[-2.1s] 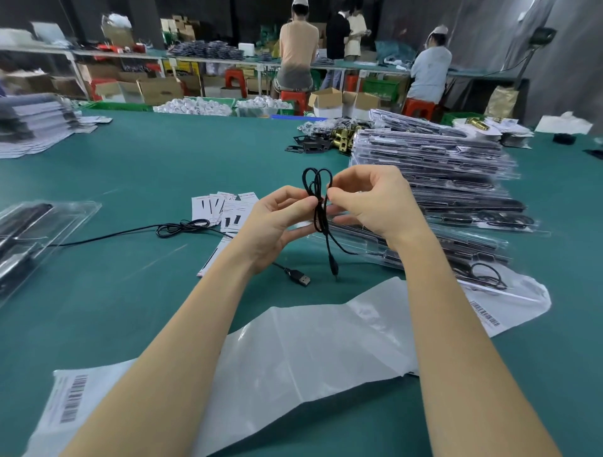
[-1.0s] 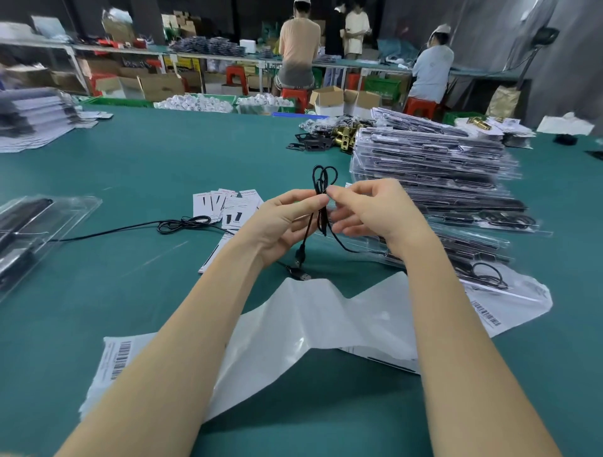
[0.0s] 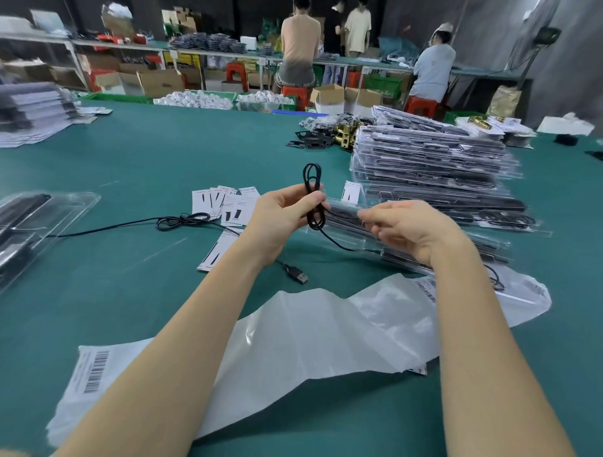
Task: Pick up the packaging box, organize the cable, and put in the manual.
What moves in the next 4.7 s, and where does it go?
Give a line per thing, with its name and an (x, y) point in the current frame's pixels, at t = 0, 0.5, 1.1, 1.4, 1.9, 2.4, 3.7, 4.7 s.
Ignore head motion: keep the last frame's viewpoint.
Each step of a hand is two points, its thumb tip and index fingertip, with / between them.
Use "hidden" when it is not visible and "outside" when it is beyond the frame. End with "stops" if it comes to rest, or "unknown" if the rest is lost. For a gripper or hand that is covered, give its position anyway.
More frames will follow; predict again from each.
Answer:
black USB cable bundle: (314, 196) (331, 197) (338, 197) (343, 194) (331, 211) (327, 209) (325, 213) (334, 218)
left hand: (320, 194)/(324, 190) (328, 203)/(330, 187) (334, 209)/(330, 195) (336, 211)/(332, 200) (329, 219)/(325, 205) (315, 219)/(319, 200) (323, 218)/(327, 203) (328, 214)/(329, 218)
right hand: (356, 218)/(361, 217) (345, 217)/(346, 206) (338, 197)/(333, 190) (339, 197)/(336, 190) (339, 216)/(338, 207) (334, 215)/(333, 205) (332, 210)/(329, 210) (346, 212)/(341, 201)

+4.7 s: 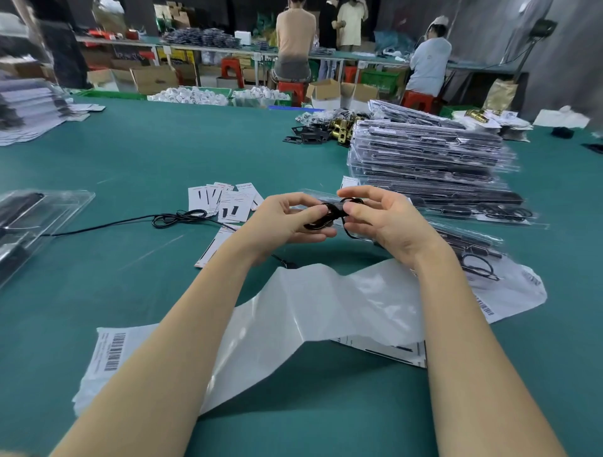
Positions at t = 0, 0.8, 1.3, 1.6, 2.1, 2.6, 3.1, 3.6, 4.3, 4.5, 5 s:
black USB cable bundle: (332, 213) (339, 218) (340, 213) (351, 216) (342, 227) (353, 234) (362, 235) (363, 242) (366, 240) (362, 241) (366, 248)
clear plastic packaging box with lamp: (415, 240) (415, 240) (415, 240) (415, 240) (415, 240) (415, 240) (430, 243) (438, 245) (439, 235) stops
left hand: (325, 209)/(327, 213) (333, 208)/(330, 208) (327, 206)/(329, 205) (338, 208)/(344, 208) (332, 217)/(337, 224) (316, 216)/(314, 219) (312, 228)/(314, 228) (328, 223)/(321, 224) (343, 211)/(326, 203) (342, 224)/(330, 226) (357, 250)/(372, 240)
right hand: (344, 207)/(338, 195) (348, 210)/(348, 205) (349, 221)/(342, 205) (350, 208)/(346, 209) (348, 243)/(343, 220) (361, 240)/(357, 227) (372, 242)/(365, 224) (376, 250)/(371, 230) (380, 243)/(374, 230) (379, 240)/(372, 227) (370, 249)/(373, 225)

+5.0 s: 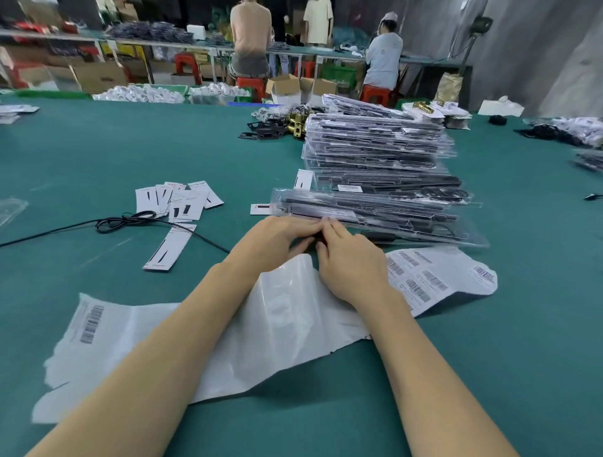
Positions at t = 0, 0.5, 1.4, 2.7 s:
black USB cable bundle: (318, 236) (322, 237) (332, 231) (334, 231)
left hand: (309, 238)/(322, 228) (323, 244)/(329, 217) stops
right hand: (321, 236)/(324, 214) (331, 248)/(326, 227) (358, 249)/(369, 228) (361, 251)/(366, 224)

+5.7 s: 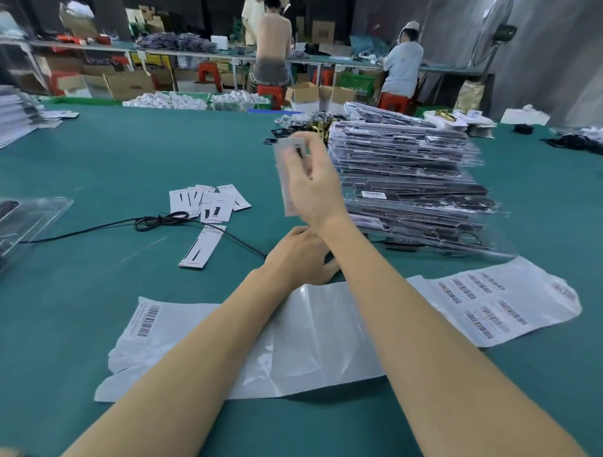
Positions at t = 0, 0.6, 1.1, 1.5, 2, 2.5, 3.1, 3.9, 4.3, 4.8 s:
white folded manual: (289, 176) (366, 205) (359, 229) (343, 233) (341, 230) (348, 226) (349, 224) (345, 230) (340, 229) (340, 231)
left hand: (341, 256)/(345, 237) (348, 248)/(358, 231) (347, 248)/(351, 229) (348, 246)/(357, 231) (334, 235)/(333, 246) (335, 230)/(330, 250) (338, 241)/(347, 231) (312, 240)/(320, 241) (311, 236)/(322, 239) (303, 222)/(310, 236)
right hand: (288, 149)/(284, 146) (367, 202)/(365, 189) (373, 228)/(365, 221) (363, 233)/(356, 226) (354, 256)/(346, 249) (359, 267)/(344, 232) (352, 261)/(353, 224) (347, 261)/(341, 224) (338, 263)/(327, 224) (336, 263)/(325, 224)

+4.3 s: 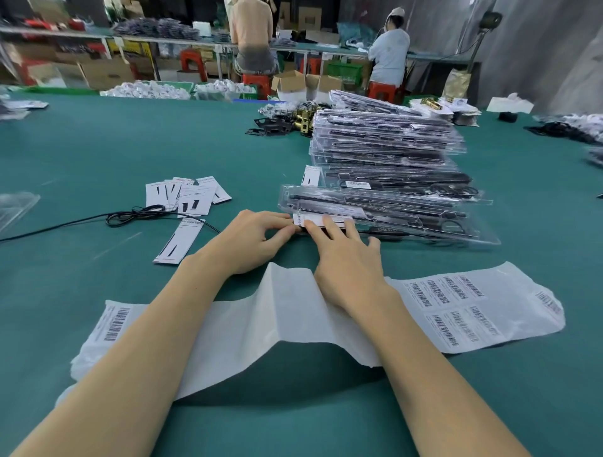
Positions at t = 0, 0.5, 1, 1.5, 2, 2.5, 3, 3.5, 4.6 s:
left hand: (292, 228)/(303, 231) (283, 215)/(290, 229) (294, 214)/(294, 211) (292, 222)/(292, 214) (290, 217)/(290, 212) (290, 217)/(289, 212) (291, 214)/(290, 210) (290, 209)/(289, 206) (290, 225)/(291, 218)
right hand: (320, 255)/(308, 215) (319, 255)/(307, 216) (317, 255)/(309, 215) (321, 255)/(308, 215) (325, 257)/(310, 211) (333, 258)/(313, 221) (325, 255)/(319, 222) (316, 255)/(315, 215) (326, 244)/(329, 231)

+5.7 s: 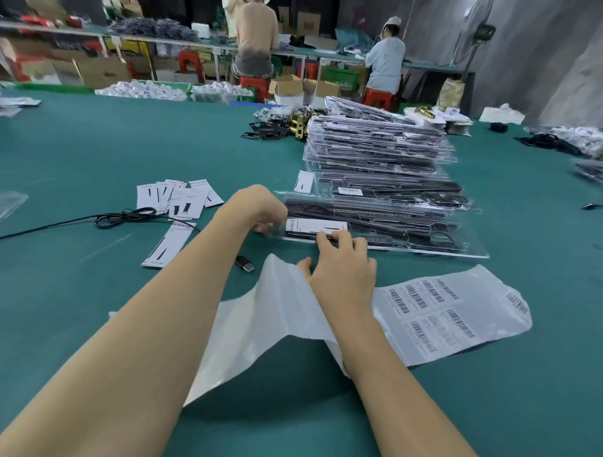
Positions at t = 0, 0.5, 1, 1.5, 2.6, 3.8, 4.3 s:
clear plastic packaging box with lamp: (379, 224) (389, 203) (355, 197) (332, 189) (361, 182) (366, 167) (347, 181)
white folded manual: (316, 227) (328, 221) (296, 215) (278, 205) (283, 211) (275, 210) (286, 209)
left hand: (271, 224)/(267, 226) (287, 216)/(285, 206) (254, 214)/(257, 202) (239, 210)/(233, 196) (239, 218)/(246, 210) (229, 218)/(238, 206) (261, 203)/(255, 186)
right hand: (311, 252)/(322, 234) (313, 251)/(317, 240) (339, 214)/(331, 208) (342, 223)/(337, 228) (340, 205)/(347, 202) (331, 202)/(345, 196) (341, 203)/(344, 200)

